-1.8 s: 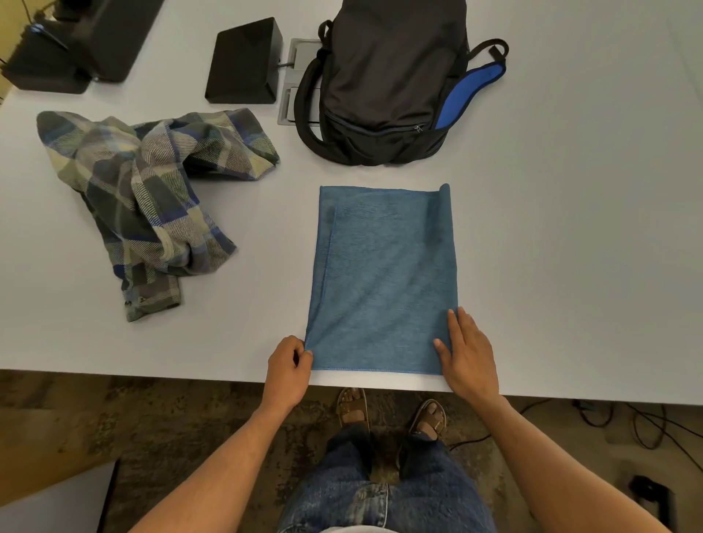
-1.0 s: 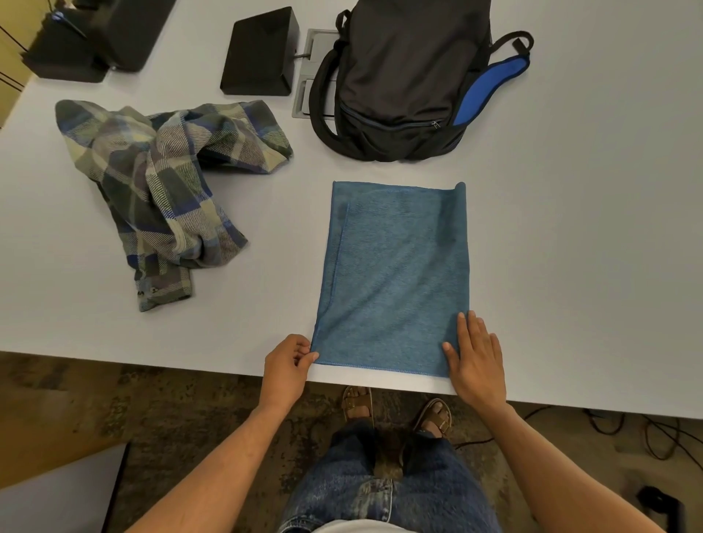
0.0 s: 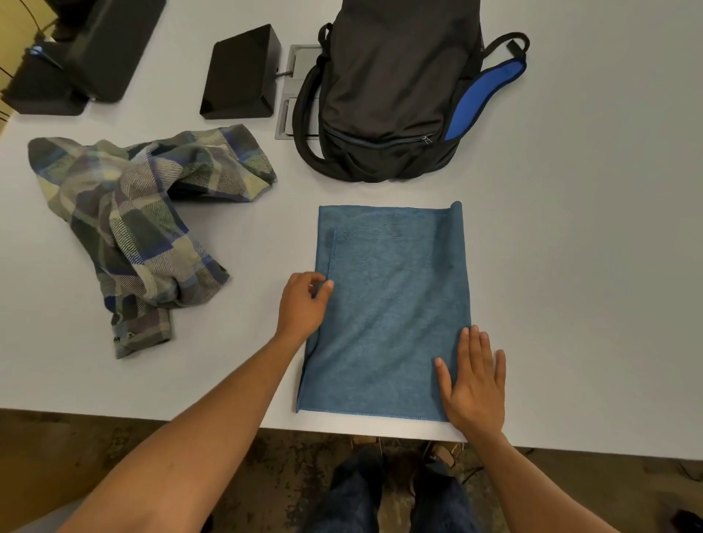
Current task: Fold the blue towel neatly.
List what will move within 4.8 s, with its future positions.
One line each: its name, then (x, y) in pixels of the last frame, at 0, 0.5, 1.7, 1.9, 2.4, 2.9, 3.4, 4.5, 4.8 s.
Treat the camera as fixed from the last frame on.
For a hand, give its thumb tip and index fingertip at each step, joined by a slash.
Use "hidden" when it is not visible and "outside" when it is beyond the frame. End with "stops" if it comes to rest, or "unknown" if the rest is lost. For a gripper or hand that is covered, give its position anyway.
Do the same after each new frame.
left hand: (328, 284)/(324, 283) (347, 223)/(334, 237) (323, 256)/(316, 265) (319, 256)/(309, 258) (397, 299)/(401, 269) (385, 271)/(382, 239) stops
right hand: (442, 362)/(468, 331) (442, 360)/(469, 332) (443, 359)/(469, 331) (442, 360)/(468, 331) (442, 361)/(468, 332) (443, 359)/(467, 331) (389, 295)/(396, 264) (413, 259)/(439, 229) (428, 303)/(458, 276)

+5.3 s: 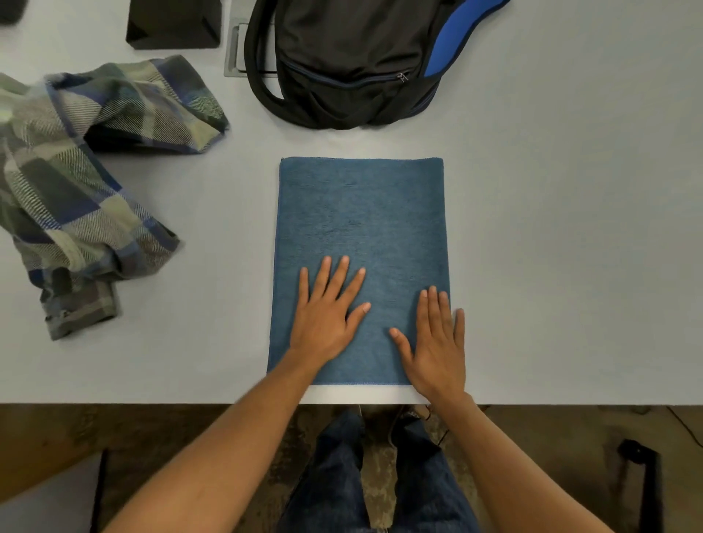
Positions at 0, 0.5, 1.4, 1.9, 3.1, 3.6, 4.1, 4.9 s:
blue towel: (361, 269) (361, 269) (363, 284) (365, 300) (369, 239) (368, 220) (365, 225) (364, 226)
left hand: (361, 305)/(354, 270) (309, 342)/(291, 308) (295, 364)/(281, 363) (276, 377)/(280, 373) (271, 206)/(273, 211) (285, 165)/(285, 171) (287, 174)/(282, 182) (286, 172)/(281, 184)
right hand: (397, 330)/(427, 294) (421, 351)/(451, 316) (443, 376)/(462, 346) (457, 382)/(456, 364) (469, 220)/(462, 228) (456, 183)/(453, 188) (443, 181)/(442, 187) (446, 187)/(449, 190)

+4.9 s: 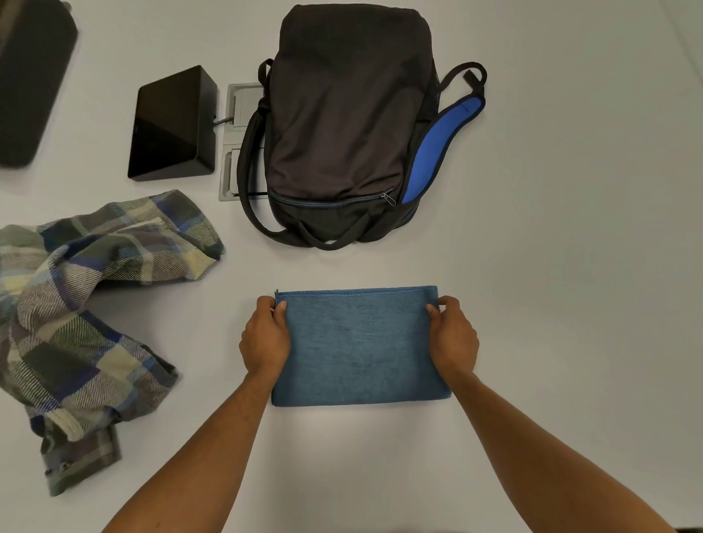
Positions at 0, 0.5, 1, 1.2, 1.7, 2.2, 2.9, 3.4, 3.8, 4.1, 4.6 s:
blue towel: (359, 346) (361, 346) (358, 346) (358, 346) (358, 346) (358, 346) (358, 346) (358, 346) (358, 346) (358, 346) (330, 350)
left hand: (279, 301)/(275, 311) (308, 321)/(290, 308) (343, 351)/(330, 318) (343, 352)/(330, 317) (343, 351)/(330, 317) (343, 352)/(330, 316) (343, 352)/(329, 316) (309, 355)/(297, 321) (275, 348)/(271, 318) stops
right hand: (436, 304)/(440, 302) (438, 311)/(446, 309) (442, 351)/(448, 339) (442, 353)/(441, 340) (402, 340)/(405, 321) (350, 347)/(363, 307) (393, 339)/(420, 302) (403, 344)/(429, 307) (422, 339)/(446, 317) (421, 335)/(434, 327) (364, 330)/(372, 319)

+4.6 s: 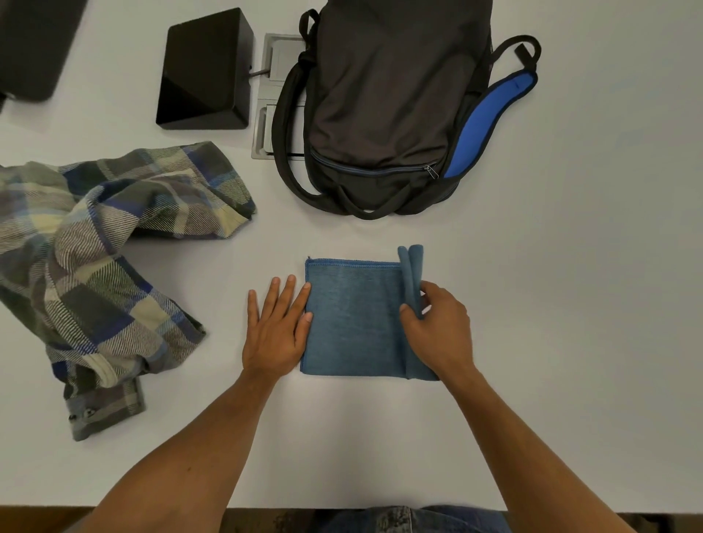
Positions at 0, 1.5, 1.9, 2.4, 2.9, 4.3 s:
blue towel: (368, 319) (346, 315) (346, 315) (349, 318) (349, 318) (344, 316)
right hand: (406, 301)/(413, 292) (307, 310)/(313, 281) (319, 317)/(318, 295) (326, 320)/(344, 287) (320, 318)/(341, 280) (302, 318)/(310, 290)

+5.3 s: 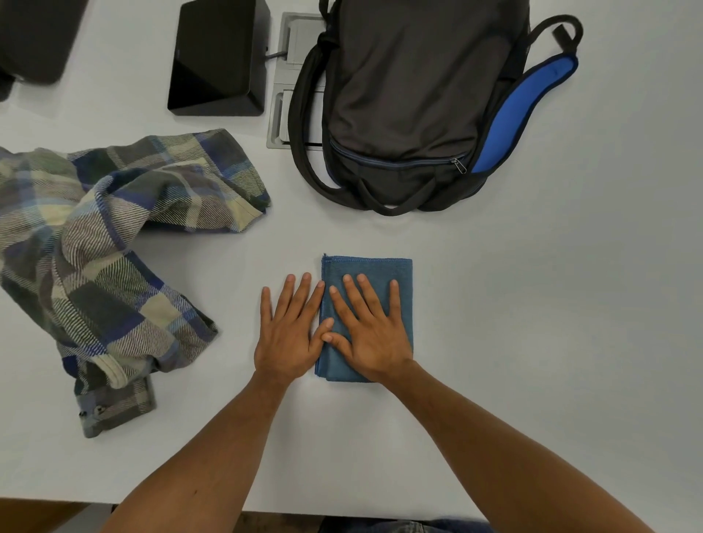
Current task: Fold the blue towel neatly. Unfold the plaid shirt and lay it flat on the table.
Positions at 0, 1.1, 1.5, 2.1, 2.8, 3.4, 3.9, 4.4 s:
blue towel: (366, 319) (390, 355) (435, 438) (545, 477) outside outside outside outside
left hand: (328, 319)/(316, 283) (364, 333)/(351, 324) (413, 393)/(433, 402) (528, 463)/(485, 374) outside/(702, 321) outside outside (676, 333)/(663, 321)
right hand: (329, 327)/(339, 287) (398, 366)/(389, 340) (459, 460)/(435, 404) (564, 478)/(569, 433) outside outside outside outside

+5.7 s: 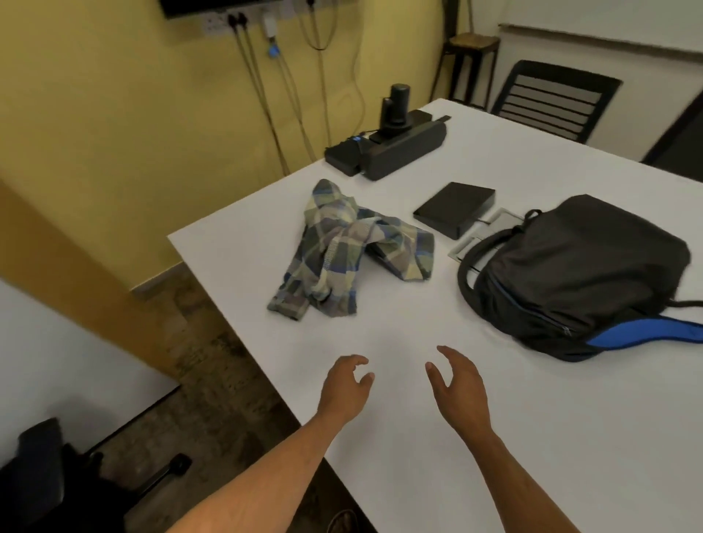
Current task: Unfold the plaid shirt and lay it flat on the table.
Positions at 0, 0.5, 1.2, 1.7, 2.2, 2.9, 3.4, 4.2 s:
plaid shirt: (344, 247) (344, 247) (324, 232) (319, 226) (328, 224) (364, 238) (390, 262) (426, 293)
left hand: (371, 373)/(367, 360) (340, 338)/(332, 321) (336, 277)/(326, 253) (342, 276)/(345, 279) (357, 268)/(349, 241) (415, 300)/(416, 266) (426, 248)/(432, 251) (469, 235)/(457, 213)
right hand: (429, 366)/(439, 348) (395, 340)/(406, 324) (351, 272)/(370, 265) (340, 248)/(343, 258) (390, 244)/(386, 243) (492, 211)/(490, 206) (544, 257)/(543, 252) (522, 269)/(516, 260)

